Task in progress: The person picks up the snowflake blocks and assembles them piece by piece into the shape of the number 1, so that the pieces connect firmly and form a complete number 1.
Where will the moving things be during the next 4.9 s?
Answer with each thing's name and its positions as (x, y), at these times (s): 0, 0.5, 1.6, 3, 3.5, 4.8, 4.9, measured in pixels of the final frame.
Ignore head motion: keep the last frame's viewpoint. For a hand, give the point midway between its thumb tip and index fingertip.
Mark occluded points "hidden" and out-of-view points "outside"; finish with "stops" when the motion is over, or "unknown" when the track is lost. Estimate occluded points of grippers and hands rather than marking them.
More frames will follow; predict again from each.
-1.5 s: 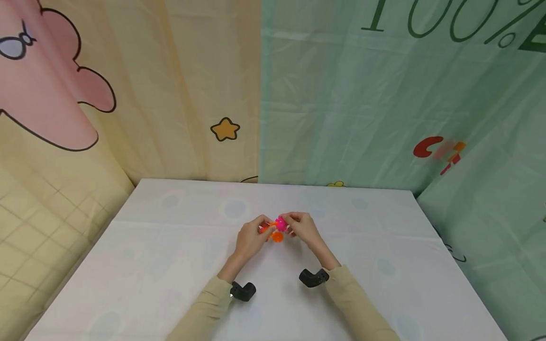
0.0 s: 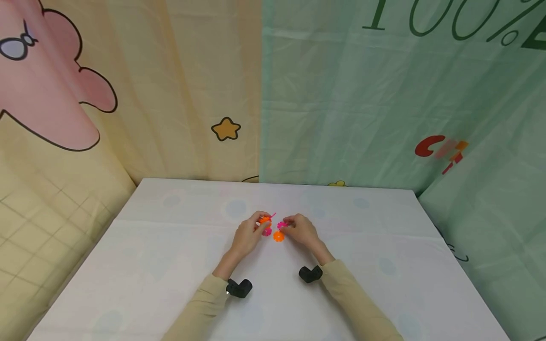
pink snowflake block: (282, 225) (283, 226) (282, 211) (279, 215) (280, 216) (274, 214) (274, 214)
right hand: (280, 226) (282, 226) (281, 209) (277, 212) (280, 212) (276, 235) (275, 236)

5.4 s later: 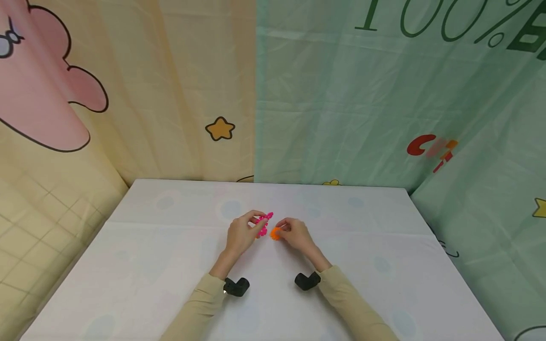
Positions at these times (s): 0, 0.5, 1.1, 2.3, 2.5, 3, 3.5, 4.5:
pink snowflake block: (270, 215) (270, 216) (272, 217) (269, 220) (268, 221) (267, 222) (258, 217) (256, 215)
orange snowflake block: (276, 233) (282, 217) (280, 213) (276, 216) (275, 218) (274, 218) (265, 214) (262, 211)
right hand: (275, 231) (281, 213) (279, 209) (274, 214) (273, 213) (274, 212) (270, 214) (267, 229)

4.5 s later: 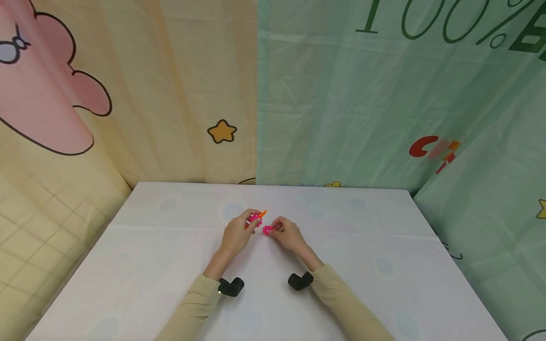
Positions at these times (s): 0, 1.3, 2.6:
pink and orange snowflake block chain: (254, 219) (263, 221) (271, 239)
pink snowflake block: (258, 217) hidden (280, 221)
orange snowflake block: (264, 213) (269, 215) (283, 214)
pink snowflake block: (267, 230) (276, 209) (286, 206)
left hand: (258, 219) (267, 219) (274, 231)
right hand: (269, 231) (275, 207) (286, 203)

